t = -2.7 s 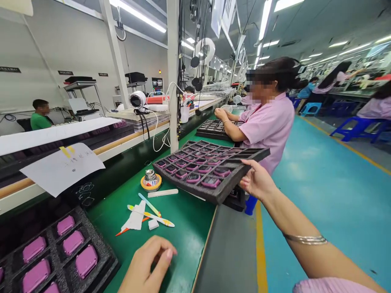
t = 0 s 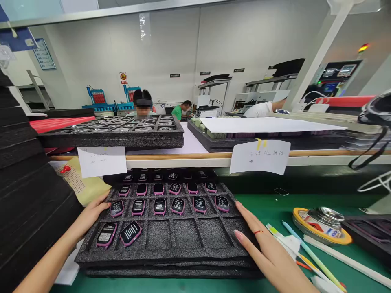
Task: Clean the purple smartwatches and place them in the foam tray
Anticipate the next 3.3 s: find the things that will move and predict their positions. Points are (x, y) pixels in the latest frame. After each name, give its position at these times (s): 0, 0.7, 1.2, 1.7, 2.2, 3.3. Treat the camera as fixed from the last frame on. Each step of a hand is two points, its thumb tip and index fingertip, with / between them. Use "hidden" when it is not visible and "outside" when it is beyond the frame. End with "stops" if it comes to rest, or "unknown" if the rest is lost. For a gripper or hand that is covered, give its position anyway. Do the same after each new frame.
left hand: (113, 199)/(118, 192) (192, 235)/(182, 202) (189, 237)/(183, 202) (187, 236)/(187, 205) (188, 236)/(185, 206) (153, 240)/(142, 206)
right hand: (237, 226)/(233, 202) (203, 231)/(199, 202) (217, 224)/(219, 196) (212, 226)/(210, 195) (218, 228)/(224, 199) (217, 234)/(215, 199)

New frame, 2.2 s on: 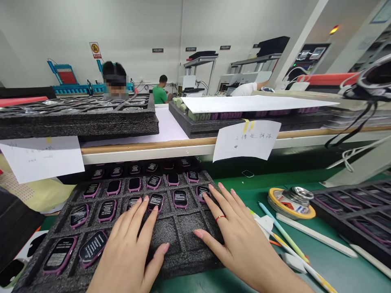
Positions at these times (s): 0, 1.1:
left hand: (162, 243)/(160, 208) (122, 253)/(106, 214)
right hand: (196, 227)/(204, 193) (195, 234)/(194, 195)

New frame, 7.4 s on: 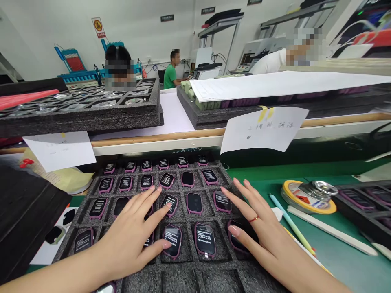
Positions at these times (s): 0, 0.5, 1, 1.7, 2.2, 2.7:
left hand: (162, 236)/(171, 203) (167, 213)/(164, 182) (163, 201)/(167, 178) (182, 184)/(176, 163) (181, 178)/(174, 159) (167, 182)/(164, 163)
right hand: (231, 222)/(225, 190) (218, 199)/(212, 176) (218, 199)/(212, 175) (210, 172)/(205, 158) (207, 170)/(204, 157) (196, 171)/(193, 156)

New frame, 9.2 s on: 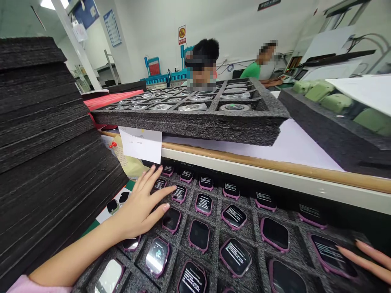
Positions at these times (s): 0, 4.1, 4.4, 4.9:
left hand: (165, 203)/(175, 187) (188, 232)/(206, 219) (241, 279)/(255, 282) outside/(376, 282)

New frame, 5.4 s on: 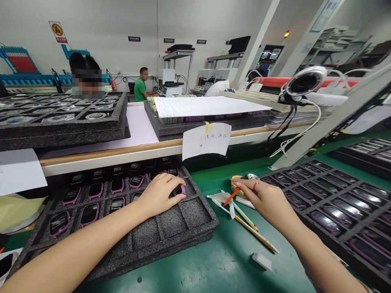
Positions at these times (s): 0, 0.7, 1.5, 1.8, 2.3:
thin orange stick tool: (232, 196) (202, 174) (199, 172) (210, 175) (266, 254)
left hand: (183, 195)/(184, 187) (184, 197)/(184, 191) (184, 198)/(181, 181) (185, 197)/(181, 182) (181, 189)/(182, 179)
right hand: (237, 183)/(230, 186) (194, 168)/(191, 172) (185, 169)/(189, 180) (194, 171)/(190, 178) (254, 245)/(260, 255)

